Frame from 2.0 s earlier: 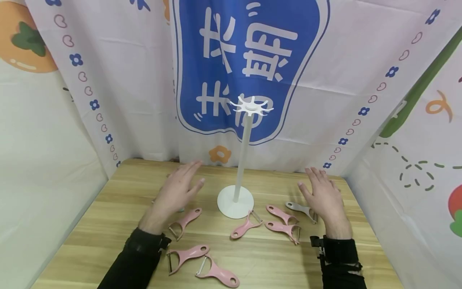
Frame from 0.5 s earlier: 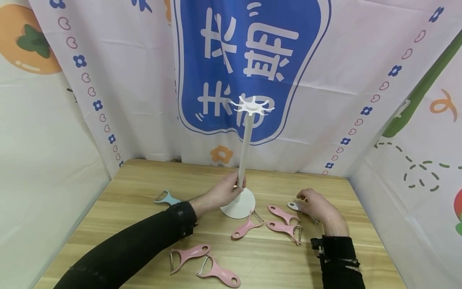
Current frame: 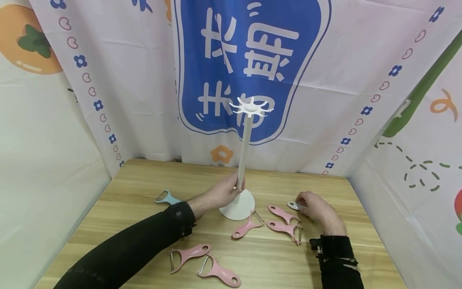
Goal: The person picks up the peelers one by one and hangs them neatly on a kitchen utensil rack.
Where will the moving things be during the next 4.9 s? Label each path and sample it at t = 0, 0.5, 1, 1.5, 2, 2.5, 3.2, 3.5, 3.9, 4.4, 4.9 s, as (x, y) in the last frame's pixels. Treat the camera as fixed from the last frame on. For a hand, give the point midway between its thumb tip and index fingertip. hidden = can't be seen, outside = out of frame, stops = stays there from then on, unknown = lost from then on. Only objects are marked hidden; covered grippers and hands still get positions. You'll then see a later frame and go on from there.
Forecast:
gray peeler: (297, 206) (296, 205) (296, 193) (296, 181) (289, 167) (285, 149) (284, 126) (282, 121) (278, 120) (273, 123) (268, 128)
right hand: (292, 206) (291, 204) (290, 193) (289, 181) (282, 167) (277, 149) (277, 127) (275, 122) (272, 120) (266, 123) (261, 126)

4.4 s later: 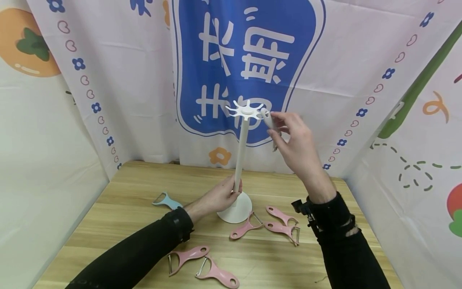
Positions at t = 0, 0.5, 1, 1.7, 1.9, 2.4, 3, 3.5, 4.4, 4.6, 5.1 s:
gray peeler: (270, 124) (265, 130) (265, 130) (260, 130) stops
right hand: (263, 125) (258, 127) (258, 128) (259, 150) (259, 158) (260, 177) (263, 196) (263, 204) (272, 216) (272, 215) (272, 212)

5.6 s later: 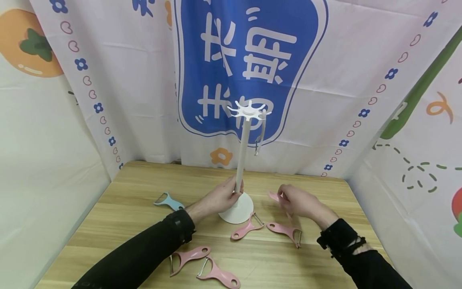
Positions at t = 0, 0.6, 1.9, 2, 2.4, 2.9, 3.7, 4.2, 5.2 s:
pink peeler: (282, 201) (278, 184) (279, 147) (278, 144) (278, 138) (277, 130) (270, 119) (266, 119) (261, 122)
right hand: (273, 199) (270, 184) (272, 149) (273, 146) (271, 140) (270, 129) (263, 119) (258, 121) (253, 126)

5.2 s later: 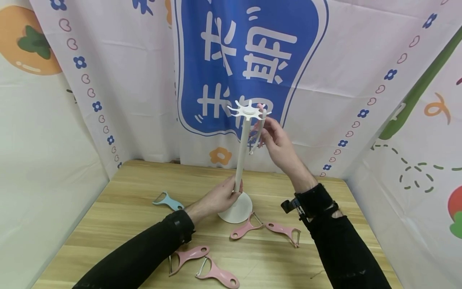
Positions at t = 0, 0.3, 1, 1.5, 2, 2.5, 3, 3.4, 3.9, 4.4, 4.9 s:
pink peeler: (284, 230) (284, 230) (284, 230) (284, 230) (284, 230) (284, 230) (284, 230) (282, 230) (281, 229) (281, 226) (280, 216)
right hand: (253, 125) (256, 128) (258, 154) (255, 176) (257, 193) (260, 209) (262, 220) (266, 226) (271, 229) (271, 226) (267, 213)

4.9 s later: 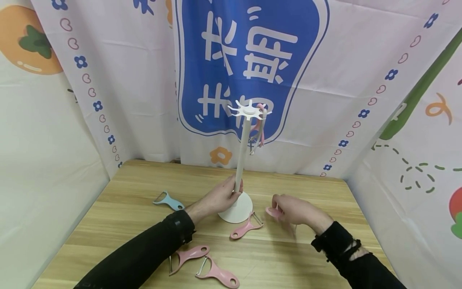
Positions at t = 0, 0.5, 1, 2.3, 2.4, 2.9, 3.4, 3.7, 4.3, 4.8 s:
pink peeler: (280, 216) (278, 201) (277, 186) (284, 154) (283, 152) (284, 139) (278, 131) (272, 130) (263, 131) (260, 133)
right hand: (267, 213) (268, 198) (267, 185) (277, 152) (278, 150) (278, 138) (273, 129) (268, 127) (258, 129) (255, 134)

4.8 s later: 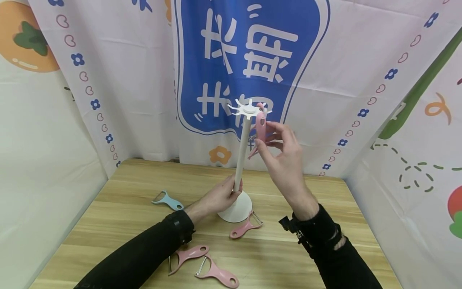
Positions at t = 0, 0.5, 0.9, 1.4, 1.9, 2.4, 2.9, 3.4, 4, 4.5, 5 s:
right hand: (255, 134) (260, 139) (261, 149) (257, 166) (252, 177) (245, 201) (238, 219) (234, 227) (234, 231) (235, 229) (237, 227)

